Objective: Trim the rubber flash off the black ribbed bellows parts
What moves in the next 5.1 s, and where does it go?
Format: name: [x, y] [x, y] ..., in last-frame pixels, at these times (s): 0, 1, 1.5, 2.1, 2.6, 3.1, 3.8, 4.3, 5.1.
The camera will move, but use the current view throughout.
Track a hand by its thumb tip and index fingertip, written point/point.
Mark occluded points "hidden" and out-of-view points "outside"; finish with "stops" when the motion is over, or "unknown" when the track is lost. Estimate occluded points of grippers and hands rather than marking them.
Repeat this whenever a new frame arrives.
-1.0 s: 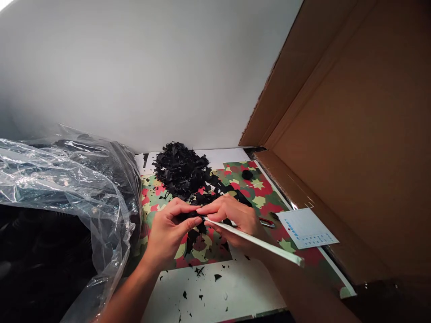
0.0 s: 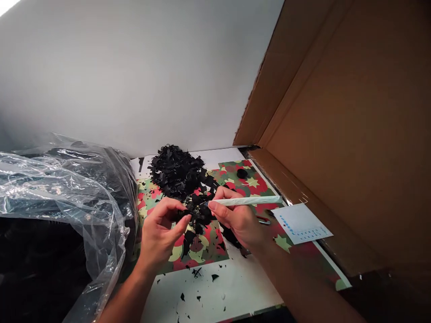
white-handled trimming knife: [245, 201] [249, 214] [251, 244] [241, 264] [249, 216] [246, 222] [243, 229] [236, 238] [247, 207]
left hand: [191, 214]/[186, 213] [191, 216]/[187, 216] [193, 217]/[190, 217] [194, 216]/[191, 218] [190, 216]/[187, 216] [196, 218]/[194, 207] [194, 218]/[183, 212] [198, 222]/[189, 215] [171, 205]/[177, 198]
right hand: [208, 201]/[222, 211] [205, 210]/[212, 220] [206, 222]/[205, 229] [205, 221]/[201, 233] [216, 194]/[217, 205] [208, 207]/[213, 217] [202, 215]/[202, 222] [198, 218]/[196, 226] [212, 193]/[216, 201]

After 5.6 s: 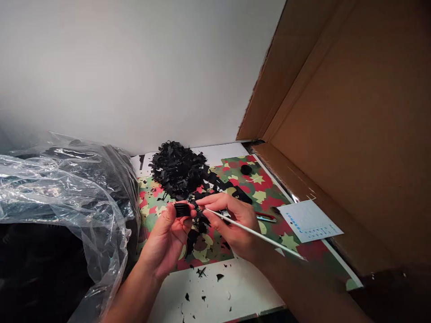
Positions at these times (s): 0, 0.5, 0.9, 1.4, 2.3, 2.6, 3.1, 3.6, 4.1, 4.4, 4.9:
white-handled trimming knife: [253, 232] [248, 234] [258, 235] [234, 249] [248, 241] [260, 230] [247, 248] [237, 261] [253, 212] [249, 232] [248, 245]
black ribbed rubber bellows: [182, 210] [189, 217] [189, 219] [192, 227] [187, 217] [188, 221] [187, 223] [186, 221] [187, 225] [185, 220] [186, 219]
left hand: [174, 203]/[183, 204] [189, 212]/[188, 209] [184, 210]/[186, 188] [189, 206]/[184, 215] [195, 219]/[192, 215] [200, 223]/[197, 217] [202, 223]/[199, 222] [199, 221]/[198, 221] [200, 227]/[197, 224] [195, 222]/[193, 220] [196, 221]/[191, 220]
right hand: [205, 211]/[205, 217] [205, 208]/[203, 214] [220, 196]/[204, 193] [193, 232]/[185, 215] [206, 205]/[204, 206] [210, 213]/[200, 211] [199, 228]/[201, 236] [197, 222]/[192, 230] [217, 195]/[221, 205] [200, 221]/[205, 230] [199, 221]/[201, 231]

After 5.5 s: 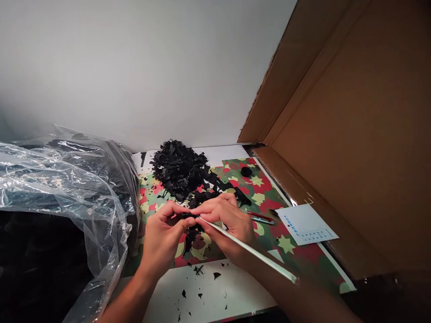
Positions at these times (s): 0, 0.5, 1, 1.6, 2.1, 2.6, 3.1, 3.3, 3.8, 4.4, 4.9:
white-handled trimming knife: [245, 247] [253, 222] [246, 226] [248, 237] [232, 202] [216, 229] [236, 208] [233, 207] [224, 211] [256, 190] [256, 176]
black ribbed rubber bellows: [187, 216] [184, 214] [182, 212] [186, 213] [196, 213] [197, 217] [192, 215] [192, 215] [195, 217] [191, 213] [191, 212]
left hand: [197, 216]/[192, 216] [191, 215]/[191, 213] [188, 212]/[188, 213] [196, 214]/[189, 213] [203, 218]/[195, 208] [204, 220]/[204, 209] [199, 218]/[198, 205] [198, 217]/[201, 206] [194, 217]/[202, 212] [197, 216]/[193, 202] [196, 216]/[194, 203]
right hand: [199, 217]/[201, 228] [208, 208]/[213, 215] [200, 217]/[204, 223] [207, 206]/[205, 215] [199, 205]/[209, 220] [202, 206]/[215, 224] [199, 213]/[207, 217] [200, 214]/[207, 217] [202, 222]/[208, 221] [220, 197]/[224, 214] [241, 179]/[234, 203]

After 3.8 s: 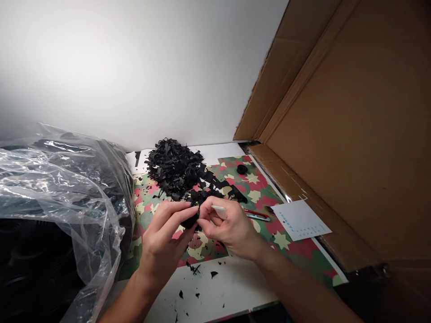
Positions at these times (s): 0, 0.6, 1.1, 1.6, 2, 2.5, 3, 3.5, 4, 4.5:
white-handled trimming knife: [220, 211] [252, 189] [251, 175] [218, 202] [228, 191] [257, 205] [247, 246] [243, 259] [248, 238] [242, 249]
left hand: [190, 218]/[197, 213] [193, 218]/[188, 203] [191, 217]/[189, 204] [204, 227]/[196, 212] [200, 222]/[193, 211] [194, 221]/[193, 220] [194, 222]/[193, 223] [195, 222]/[194, 222] [193, 221]/[191, 219] [191, 220]/[192, 219]
right hand: [197, 223]/[203, 222] [215, 197]/[220, 215] [236, 179]/[230, 203] [194, 215]/[196, 209] [201, 208]/[209, 206] [245, 189]/[209, 205] [202, 229]/[200, 240] [201, 229]/[196, 240] [203, 218]/[205, 229] [200, 224]/[199, 234]

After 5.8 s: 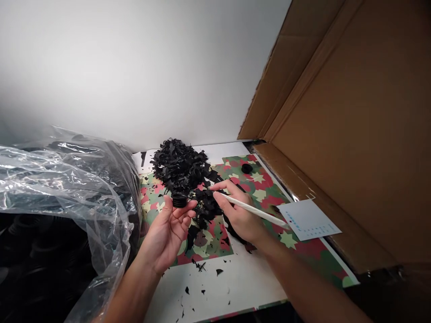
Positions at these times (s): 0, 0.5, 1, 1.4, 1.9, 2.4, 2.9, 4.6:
white-handled trimming knife: [251, 209] [258, 235] [262, 220] [265, 228] [220, 243] [218, 241] [217, 240] [248, 163]
black ribbed rubber bellows: [179, 200] [184, 202] [189, 213] [189, 215] [188, 217] [189, 218] [189, 217] hidden
black ribbed rubber bellows: [246, 169] [246, 169] [246, 169] [246, 169] [246, 169] [246, 169] [246, 169] [236, 162]
red-handled metal snips: [263, 216] [263, 216] [248, 209] [242, 197] [198, 213] [197, 215] [197, 215] [265, 213]
left hand: [169, 197]/[184, 203] [185, 202]/[180, 188] [191, 215]/[180, 211] [197, 217]/[192, 206] [193, 218]/[193, 212] stops
right hand: [214, 191]/[212, 196] [218, 204]/[204, 215] [252, 212]/[256, 212] [238, 200]/[230, 192] [203, 214]/[192, 206] [204, 215]/[191, 209] [203, 214]/[191, 209] [233, 154]/[231, 160]

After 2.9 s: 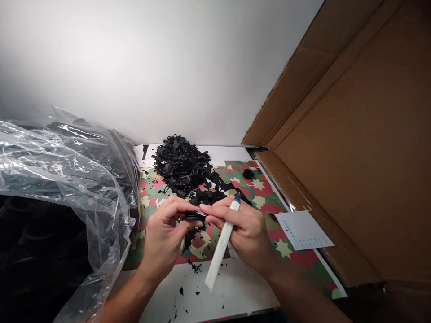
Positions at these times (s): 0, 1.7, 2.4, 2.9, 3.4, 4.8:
white-handled trimming knife: [223, 242] [253, 167] [243, 250] [249, 263] [275, 229] [252, 252]
black ribbed rubber bellows: [248, 174] [241, 165] [202, 209] [200, 213] [192, 206] [195, 214]
red-handled metal snips: [204, 214] [269, 219] stops
right hand: [209, 214]/[197, 208] [240, 157]/[236, 162] [212, 207]/[213, 221] [212, 212]/[211, 226] [236, 201]/[213, 198] [219, 207]/[213, 212]

